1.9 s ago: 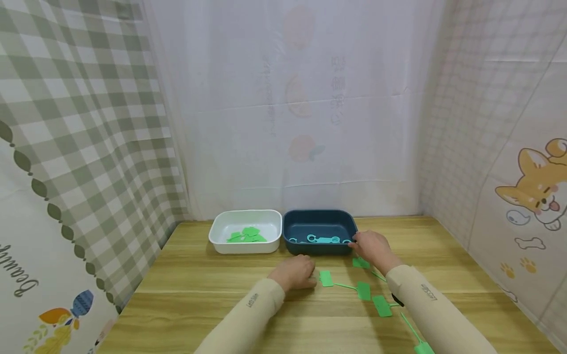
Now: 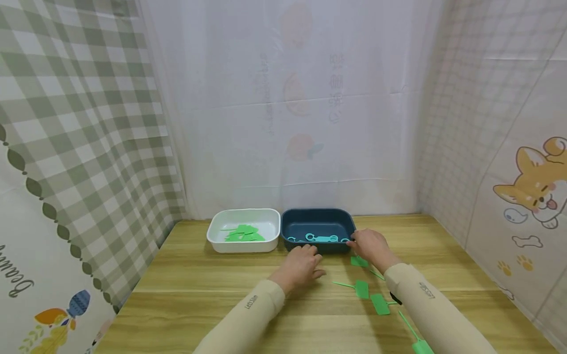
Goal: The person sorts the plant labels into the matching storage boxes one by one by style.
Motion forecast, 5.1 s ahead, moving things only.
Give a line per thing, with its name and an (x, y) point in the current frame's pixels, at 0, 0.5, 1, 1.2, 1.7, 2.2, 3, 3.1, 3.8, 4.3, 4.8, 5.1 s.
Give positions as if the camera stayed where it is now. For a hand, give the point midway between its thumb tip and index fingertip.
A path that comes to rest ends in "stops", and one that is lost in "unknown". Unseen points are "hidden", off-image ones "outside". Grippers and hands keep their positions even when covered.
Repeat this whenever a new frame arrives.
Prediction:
green plant label: (361, 289) (362, 290) (338, 288) (319, 276) (261, 225) hidden hidden hidden hidden hidden hidden hidden
green plant label: (381, 304) (381, 304) (381, 304) (381, 304) (381, 304) (381, 304) (356, 301) (342, 298) (266, 232) hidden hidden hidden
left hand: (328, 270) (367, 291) (339, 295) (321, 279) (270, 228) (345, 278) (362, 306) (346, 305) (273, 237) (224, 235) (221, 240) (219, 239)

